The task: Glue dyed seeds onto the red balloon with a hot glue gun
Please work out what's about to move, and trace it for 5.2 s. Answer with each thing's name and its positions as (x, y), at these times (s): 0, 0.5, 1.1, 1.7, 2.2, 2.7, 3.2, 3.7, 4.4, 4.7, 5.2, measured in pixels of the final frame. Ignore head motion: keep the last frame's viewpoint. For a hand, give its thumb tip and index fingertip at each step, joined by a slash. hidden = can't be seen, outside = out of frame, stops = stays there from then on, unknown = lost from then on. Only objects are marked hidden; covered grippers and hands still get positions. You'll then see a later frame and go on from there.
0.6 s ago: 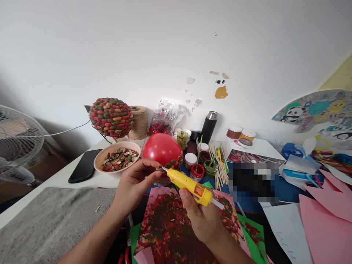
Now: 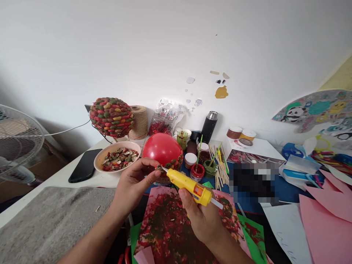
right hand: (180, 187)/(182, 204) (179, 186)/(182, 204) (181, 184)/(181, 203) (186, 187)/(175, 196) (189, 186)/(184, 206) (184, 187)/(186, 209) (183, 186)/(185, 207) stops

